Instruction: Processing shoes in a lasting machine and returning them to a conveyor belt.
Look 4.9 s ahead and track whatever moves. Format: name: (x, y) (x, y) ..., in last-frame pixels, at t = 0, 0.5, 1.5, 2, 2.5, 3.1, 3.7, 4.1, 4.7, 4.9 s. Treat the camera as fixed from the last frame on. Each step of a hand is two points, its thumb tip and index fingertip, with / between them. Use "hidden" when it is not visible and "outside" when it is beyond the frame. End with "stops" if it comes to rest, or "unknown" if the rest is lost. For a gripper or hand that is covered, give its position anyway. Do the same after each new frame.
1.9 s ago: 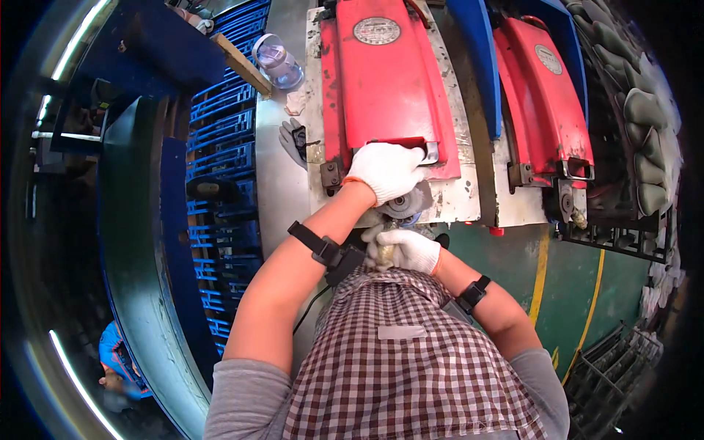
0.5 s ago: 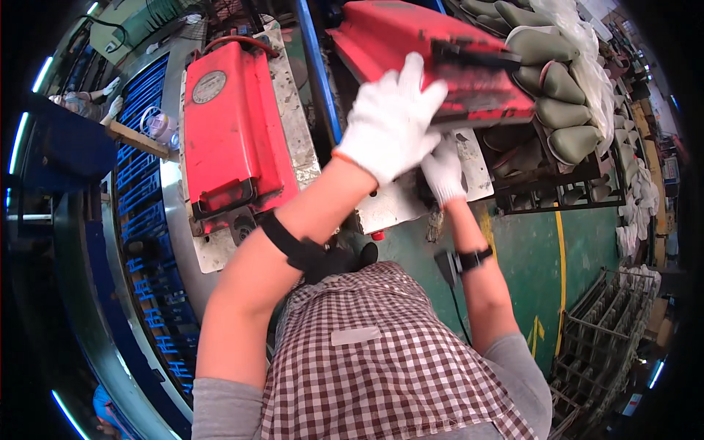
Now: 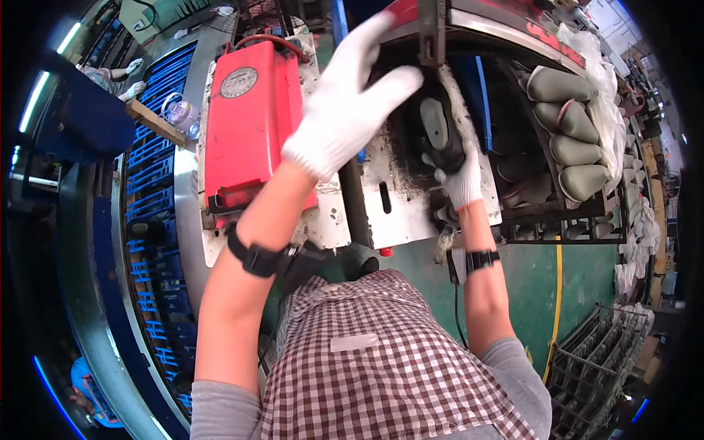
red press lid: (484, 22) (345, 29) (345, 29) (345, 29) (345, 29) (345, 29) (411, 26) (427, 27) (368, 108) (362, 115)
locking lever with taped handle: (443, 246) (443, 246) (443, 246) (443, 246) (443, 246) (443, 246) (443, 246) (443, 246) (384, 259) (389, 258)
black shoe on a last: (437, 126) (191, 254) (132, 250) stops
black shoe on a last: hidden (184, 378) (184, 378) (195, 381) (184, 343) (300, 179) (371, 124) (372, 127) hidden hidden
left hand: (411, 76)/(381, 25) (198, 272)/(211, 253) (168, 292)/(155, 305) (210, 371)/(212, 373) (195, 363)/(200, 350) (252, 238)/(225, 192) (313, 21)/outside outside (377, 181)/(394, 163) (372, 200)/(387, 188)
right hand: (462, 138)/(441, 131) (269, 250)/(256, 230) (322, 239)/(304, 230) (335, 235)/(316, 225) (311, 240)/(296, 230) (324, 210)/(339, 171) (372, 152)/(382, 123) (371, 153)/(385, 124) (395, 254)/(389, 248) (400, 259)/(388, 252)

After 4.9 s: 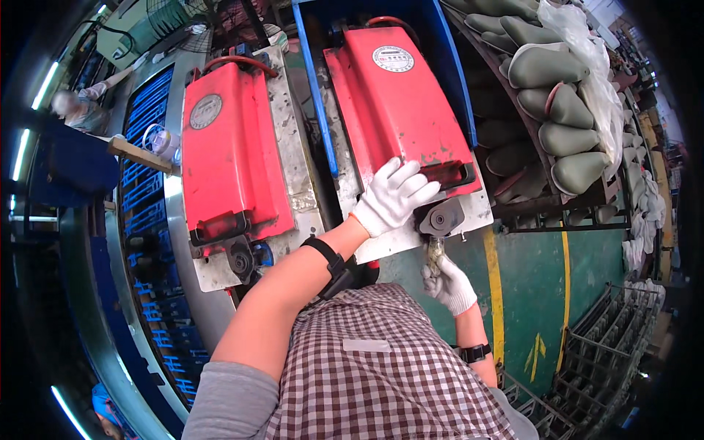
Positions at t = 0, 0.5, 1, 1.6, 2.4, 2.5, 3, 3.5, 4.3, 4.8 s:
red press lid: (398, 108) (397, 111) (366, 133) stops
locking lever with taped handle: (435, 256) (469, 229) stops
left hand: (416, 197)/(436, 185) (412, 202)/(434, 189) (364, 242)/(376, 220) (305, 292)/(312, 265) (250, 353)/(255, 327) (254, 407)/(267, 386) outside outside outside (254, 344)/(258, 332)
right hand: (441, 255)/(425, 248) (484, 238)/(476, 235) (392, 226)/(368, 221) (383, 271)/(388, 265) (437, 411)/(429, 387) (480, 362)/(455, 334) (462, 319)/(421, 279) (451, 306)/(412, 267) (367, 287)/(346, 257) (299, 273)/(301, 255)

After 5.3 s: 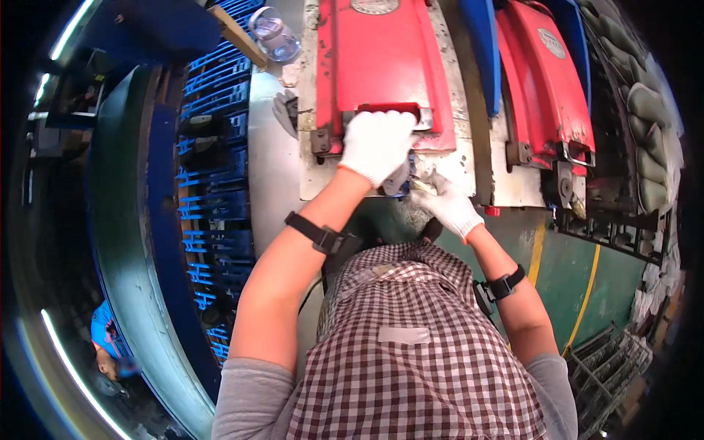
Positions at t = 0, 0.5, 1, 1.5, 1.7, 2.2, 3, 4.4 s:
locking lever with taped handle: (422, 189) (425, 186) (427, 188) (434, 191) (433, 195) (434, 194) (443, 189) (425, 190)
black shoe on a last: (218, 308) (218, 308) (218, 308) (218, 308) (218, 308) (218, 308) (215, 302) (216, 236)
left hand: (413, 138)/(402, 130) (359, 176)/(354, 155) (239, 169)/(215, 162) (228, 137)/(218, 133) (219, 152)/(212, 150) (235, 220)/(217, 223) (213, 298)/(222, 297) (230, 236)/(231, 240)
right hand: (414, 195)/(423, 184) (416, 190)/(424, 180) (424, 193)/(436, 188) (435, 205)/(443, 197) (433, 209)/(440, 198) (436, 203)/(441, 195) (445, 196)/(450, 186) (429, 192)/(432, 188)

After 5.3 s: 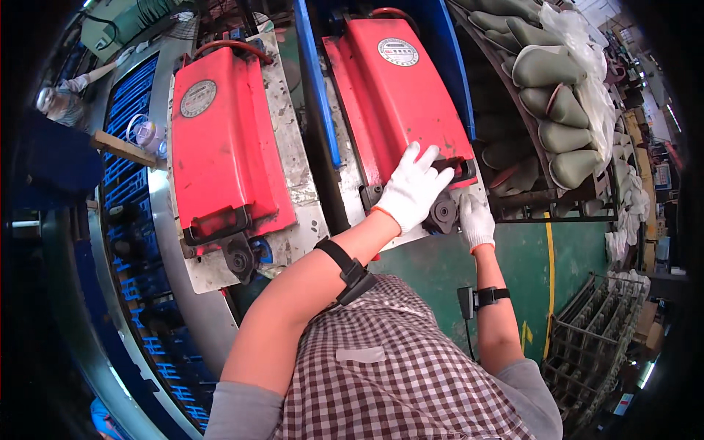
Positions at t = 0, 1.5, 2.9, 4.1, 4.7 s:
red press lid: (401, 99) (401, 99) (401, 99) (401, 99) (470, 5)
locking lever with taped handle: (466, 207) hidden hidden (452, 255) (452, 255)
black shoe on a last: hidden (315, 179) (154, 303) hidden hidden
black shoe on a last: hidden hidden hidden (409, 114) (401, 92)
left hand: (431, 186)/(447, 169) (270, 273)/(250, 213) (167, 305)/(164, 305) (355, 119)/(291, 46) outside
right hand: (463, 196)/(468, 194) (374, 225)/(349, 199) (167, 353)/(163, 348) (412, 154)/(434, 119) (394, 129)/(415, 100)

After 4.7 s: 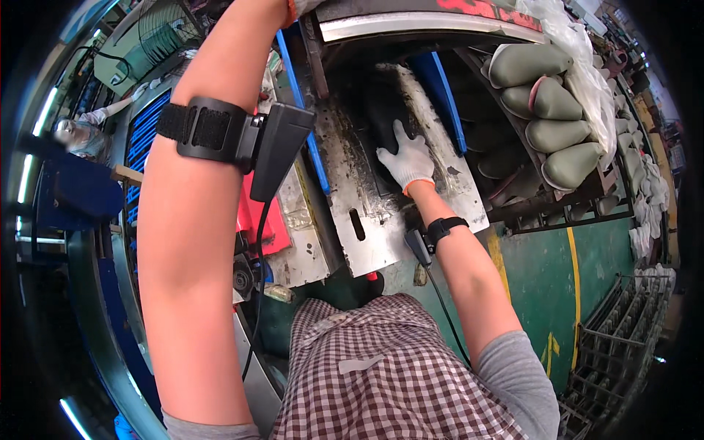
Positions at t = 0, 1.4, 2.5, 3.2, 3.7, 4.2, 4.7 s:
red press lid: (262, 214) (262, 214) (181, 202) (131, 158) (159, 126) (159, 126) hidden
red press lid: (424, 16) (372, 131) stops
locking lever with taped handle: (278, 293) hidden (243, 310) (232, 314) stops
black shoe on a last: hidden hidden hidden (233, 165) (187, 273) (168, 326) (162, 314)
left hand: outside (330, 240)/(333, 218) (224, 234)/(216, 232) (127, 241)/(103, 218) (174, 289)/(194, 266) (175, 324)/(182, 314) (160, 308)/(166, 311)
right hand: (383, 152)/(402, 122) (402, 264)/(399, 269) (257, 312)/(270, 311) (231, 203)/(235, 171) (219, 260)/(210, 256) (220, 279)/(217, 260) (248, 269)/(243, 261)

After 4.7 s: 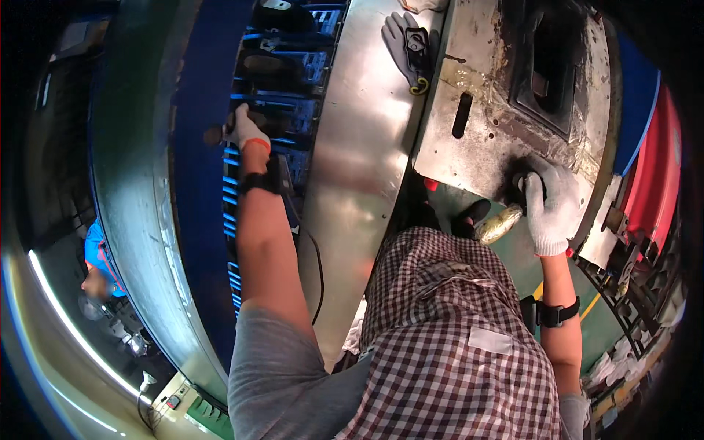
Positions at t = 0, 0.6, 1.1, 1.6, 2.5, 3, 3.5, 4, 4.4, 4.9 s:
red press lid: hidden hidden hidden hidden hidden (567, 55) (528, 46) (518, 40) (512, 29) (494, 29)
locking lever with taped handle: (498, 225) (498, 225) (498, 225) (498, 225) (498, 225) (498, 225) (477, 221) (534, 223) (534, 223) (491, 193)
black shoe on a last: (255, 119) (277, 113) stops
black shoe on a last: hidden hidden (239, 243) (337, 184) (542, 52) hidden hidden hidden hidden hidden
left hand: (244, 105)/(246, 112) (243, 222)/(240, 245) (252, 231)/(257, 229) (333, 230)/(357, 214) unknown
right hand: (534, 175)/(534, 159) (546, 176)/(543, 161) (549, 173)/(552, 168) (473, 202)/(467, 182) (502, 68)/(527, 50) (532, 208)/(525, 209) (464, 188)/(437, 180) (537, 211)/(526, 204) (591, 236)/(591, 227) (465, 173)/(475, 157)

